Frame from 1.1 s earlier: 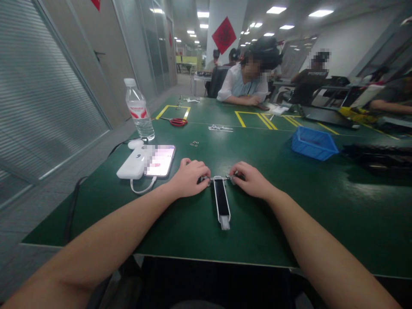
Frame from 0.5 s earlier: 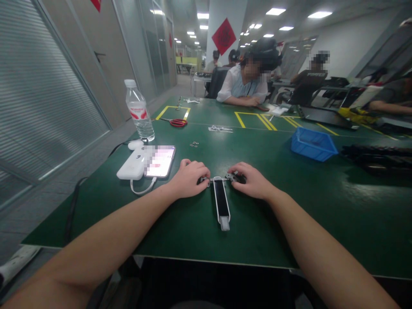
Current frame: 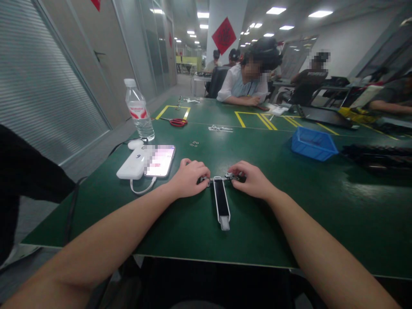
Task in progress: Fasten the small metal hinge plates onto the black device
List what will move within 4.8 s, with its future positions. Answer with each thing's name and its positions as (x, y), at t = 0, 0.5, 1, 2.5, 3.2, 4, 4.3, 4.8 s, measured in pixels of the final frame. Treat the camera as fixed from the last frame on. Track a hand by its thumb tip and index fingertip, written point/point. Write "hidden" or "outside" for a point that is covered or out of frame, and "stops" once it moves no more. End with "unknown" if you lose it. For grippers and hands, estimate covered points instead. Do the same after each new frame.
right hand: (235, 182)/(229, 176) (233, 181)/(228, 173) (232, 180)/(228, 173) (232, 179)/(232, 170) (229, 182)/(229, 174) stops

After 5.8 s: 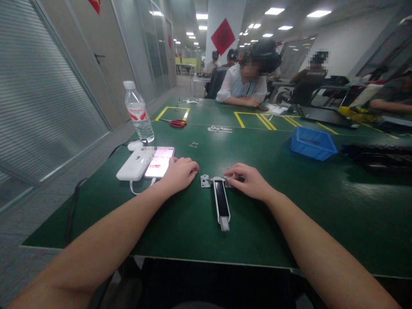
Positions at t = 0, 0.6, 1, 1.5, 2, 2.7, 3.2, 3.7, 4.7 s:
left hand: (195, 170)/(196, 172) (216, 179)/(216, 178) (218, 181)/(217, 179) (219, 182)/(218, 173) (220, 183)/(218, 174) (207, 180)/(207, 179) (206, 181)/(207, 181) unknown

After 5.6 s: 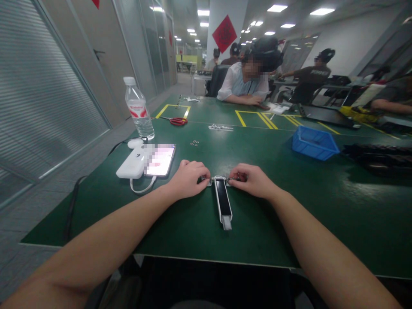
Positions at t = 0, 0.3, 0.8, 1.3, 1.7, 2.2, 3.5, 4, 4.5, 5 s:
left hand: (208, 180)/(208, 180) (208, 180)/(208, 180) (208, 180)/(208, 180) (208, 180)/(208, 180) (208, 180)/(208, 181) (208, 180)/(208, 181) (208, 181)/(207, 181) (207, 180)/(208, 181) (207, 180)/(208, 181) (203, 174)/(204, 172)

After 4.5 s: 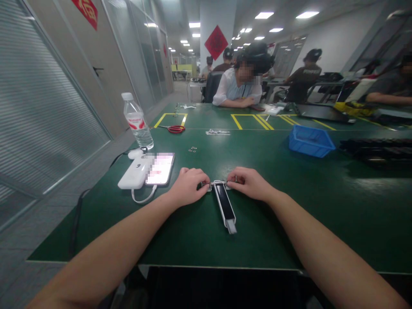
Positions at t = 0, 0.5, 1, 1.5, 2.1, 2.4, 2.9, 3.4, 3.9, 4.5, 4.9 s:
left hand: (207, 186)/(208, 186) (203, 179)/(203, 178) (197, 177)/(201, 173) (197, 178)/(200, 180) (209, 184)/(207, 184) stops

